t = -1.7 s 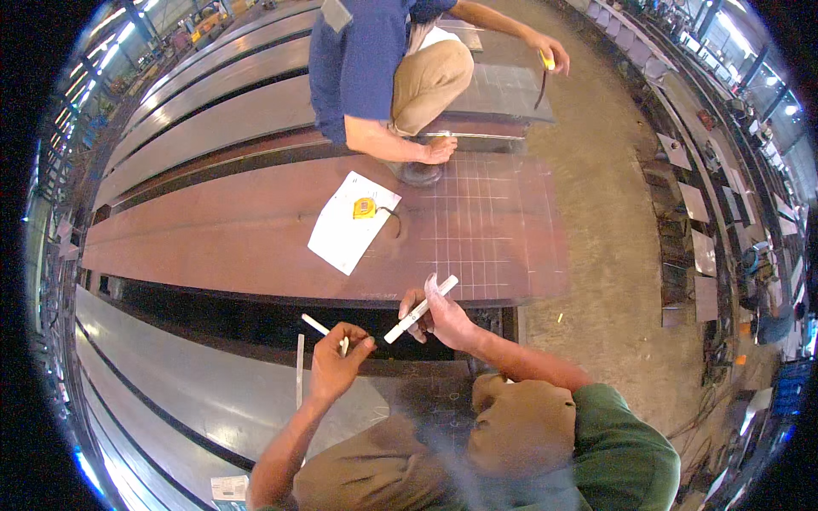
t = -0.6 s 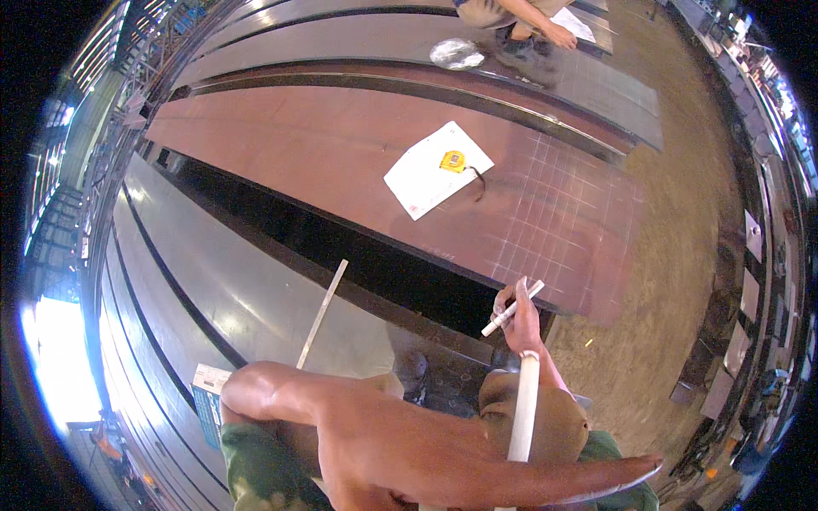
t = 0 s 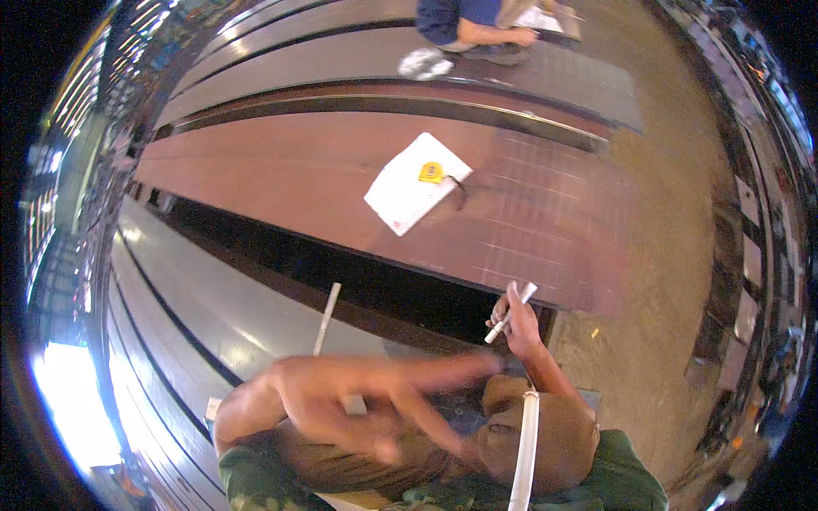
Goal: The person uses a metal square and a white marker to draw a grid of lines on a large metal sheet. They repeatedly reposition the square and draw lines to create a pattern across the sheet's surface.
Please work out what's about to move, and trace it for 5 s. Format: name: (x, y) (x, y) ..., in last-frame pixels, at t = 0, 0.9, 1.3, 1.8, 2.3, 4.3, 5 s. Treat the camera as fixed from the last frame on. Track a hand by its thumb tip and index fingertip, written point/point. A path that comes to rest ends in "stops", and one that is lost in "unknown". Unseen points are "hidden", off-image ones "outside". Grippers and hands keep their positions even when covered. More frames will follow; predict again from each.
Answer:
L-shaped metal square: (326, 322) (325, 328) (319, 337) (381, 313) (675, 254) (729, 275) (664, 98)
white chalk marker stick: hidden hidden (452, 255) (513, 286) (685, 267) (644, 211) (644, 150)
flat white chalk stick: (510, 313) (477, 185) (471, 195) stops
left hand: (401, 445)/(471, 400) (332, 317)/(320, 309) (339, 308)/(332, 306) (436, 313)/(429, 307) (687, 280)/(682, 266) (653, 214)/(647, 221) (650, 145)/(647, 147)
right hand: (515, 285)/(503, 311) (472, 197)/(488, 186) (450, 254)/(452, 248) (510, 286)/(506, 277) (648, 345)/(635, 349) (722, 324)/(719, 327) (696, 148)/(697, 155)

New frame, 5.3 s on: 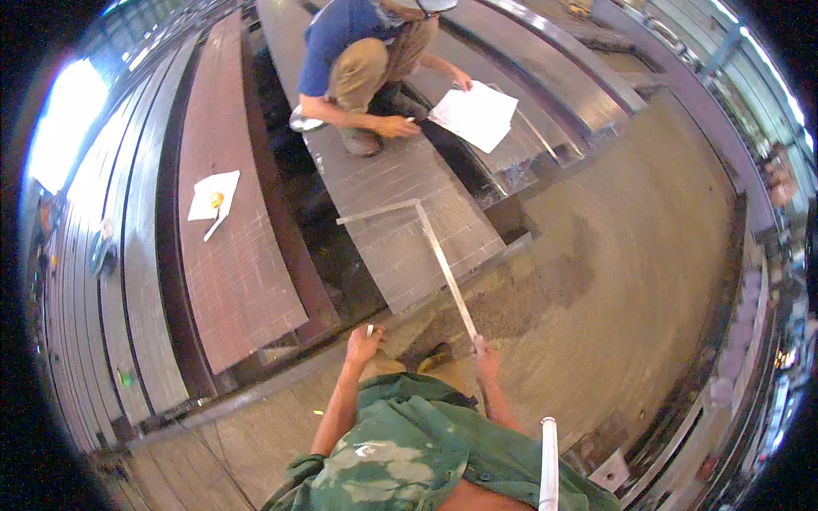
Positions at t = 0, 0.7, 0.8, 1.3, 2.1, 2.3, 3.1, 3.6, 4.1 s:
L-shaped metal square: (447, 271) (378, 241) (371, 237) (367, 241) (375, 238) (391, 243) (381, 196) (378, 237) (362, 234)
white chalk marker stick: (369, 330) (342, 304) (327, 296) (314, 282) (324, 293) (328, 298) (327, 248) (324, 202) (316, 193)
left hand: (378, 330)/(380, 331) (349, 302)/(351, 304) (336, 295)/(339, 296) (322, 281)/(325, 282) (333, 292)/(336, 294) (332, 299)/(336, 300) (331, 247)/(335, 250) (325, 197)/(322, 194) (322, 190)/(319, 190)
right hand: (477, 339)/(473, 352) (416, 295)/(413, 311) (408, 291)/(407, 307) (400, 294)/(398, 310) (410, 294)/(410, 308) (425, 301)/(423, 316) (410, 248)/(408, 264) (408, 288)/(409, 308) (397, 302)/(406, 299)

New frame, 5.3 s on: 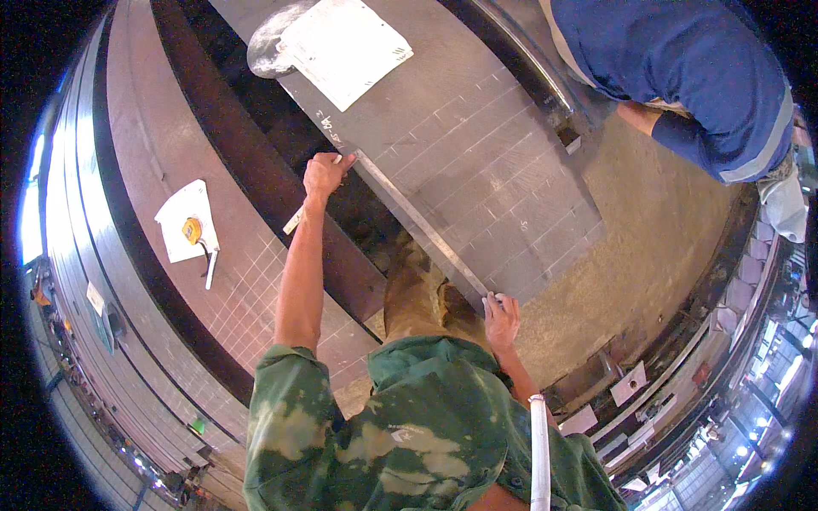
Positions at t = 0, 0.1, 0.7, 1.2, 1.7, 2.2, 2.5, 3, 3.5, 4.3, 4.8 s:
white chalk marker stick: (336, 160) (337, 159) (337, 158) (334, 156) (336, 156) (337, 155) (336, 158) (331, 153) (338, 157) (352, 151) (350, 151)
white cigarette: (539, 454) (539, 454) (539, 454) (539, 454) (539, 454) (539, 454) (539, 454) (534, 462) (522, 383) (335, 318) (332, 315)
right hand: (486, 302)/(489, 294) (486, 302)/(490, 294) (486, 301)/(490, 294) (485, 302)/(489, 295) (481, 301)/(487, 293) (479, 303)/(486, 296) (530, 396)/(530, 379) (514, 475)/(500, 464) (485, 396)/(467, 380) (337, 322)/(334, 319) (349, 315)/(338, 309)

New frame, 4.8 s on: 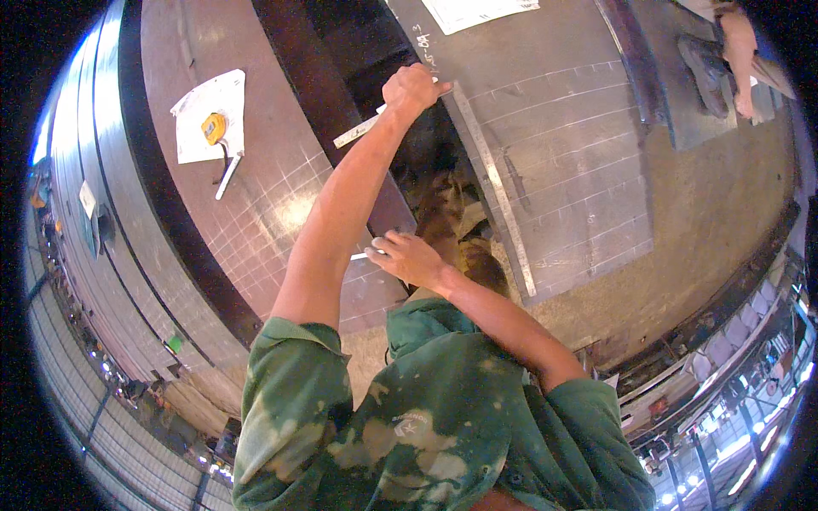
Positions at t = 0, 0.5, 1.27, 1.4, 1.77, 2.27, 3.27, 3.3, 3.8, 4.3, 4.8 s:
white chalk marker stick: (433, 80) (422, 80) (413, 79) (408, 80) (413, 81) (411, 80) (413, 80) (414, 79) (420, 70) (428, 116) (437, 130)
white cigarette: (364, 255) (383, 255) stops
left hand: (454, 88)/(419, 81) (441, 87)/(414, 83) (434, 84)/(408, 85) (431, 85)/(406, 89) (436, 85)/(413, 93) (436, 86)/(412, 96) (436, 85)/(411, 93) (437, 84)/(412, 93) (437, 82)/(419, 72) (465, 114)/(445, 91) (476, 156)/(445, 87)
right hand: (385, 261)/(375, 251) (521, 275)/(532, 265) (519, 273)/(525, 268) stops

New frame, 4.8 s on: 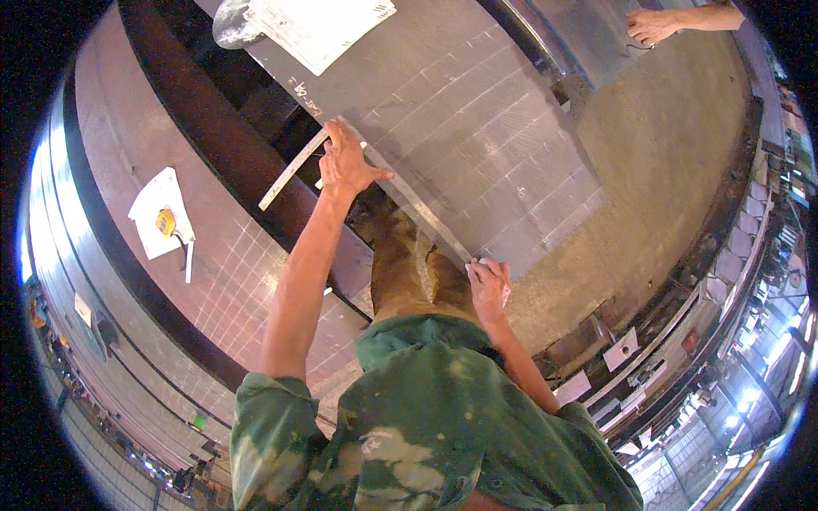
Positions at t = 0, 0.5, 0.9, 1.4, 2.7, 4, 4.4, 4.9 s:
L-shaped metal square: (409, 194) (408, 194) (402, 195) (407, 197) (418, 204) stops
white chalk marker stick: (341, 165) (348, 169) (354, 167) (385, 139) (481, 255) (437, 176) (366, 123) (351, 122)
left hand: (386, 175)/(336, 122) (391, 181)/(338, 124) (382, 175)/(336, 125) (385, 179)/(339, 124) (388, 180)/(338, 122) (396, 188)/(343, 130) (400, 188)/(343, 130) (395, 177)/(347, 127)
right hand: (470, 269)/(474, 263) (469, 262)/(475, 257) (387, 161)/(392, 166) (396, 133)/(398, 137) (470, 257)/(482, 256) (444, 199)/(447, 179) (378, 139)/(377, 126) (362, 134)/(363, 128)

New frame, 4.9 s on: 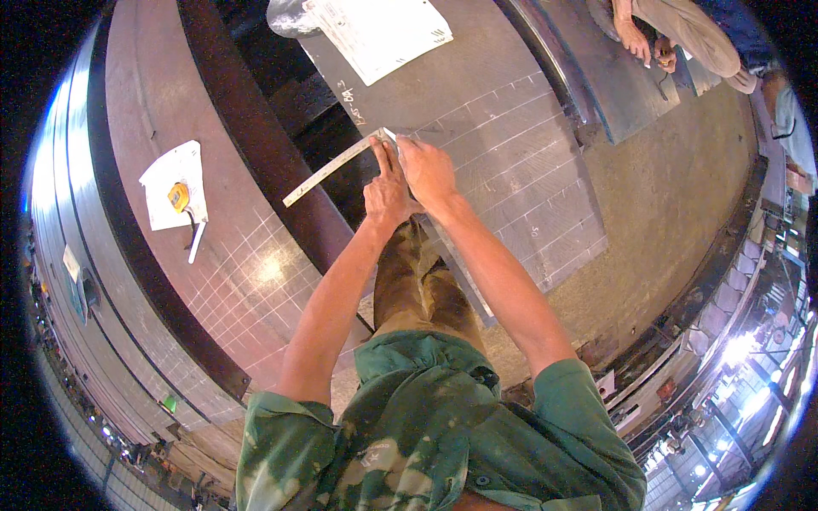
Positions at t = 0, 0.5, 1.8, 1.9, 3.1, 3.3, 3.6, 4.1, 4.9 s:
L-shaped metal square: (441, 230) (442, 232) (438, 229) (438, 228) (432, 223) (429, 220) (445, 210) stops
white chalk marker stick: (392, 138) (407, 162) (472, 266) (470, 266) (471, 304) (467, 305) (480, 296) stops
left hand: (420, 199)/(384, 141) (421, 208)/(381, 143) (425, 209)/(381, 143) (424, 209)/(380, 143) (419, 202)/(383, 142) (400, 169)/(363, 133) (406, 159)/(384, 121) (416, 162)/(389, 123) (415, 165)/(385, 128)
right hand: (401, 152)/(402, 146) (417, 178)/(420, 179) (481, 282)/(480, 279) (480, 282)/(480, 280) (478, 305)/(486, 300) (475, 306)/(485, 298) (484, 303)/(497, 292) (487, 299)/(500, 288) (488, 298)/(501, 290)

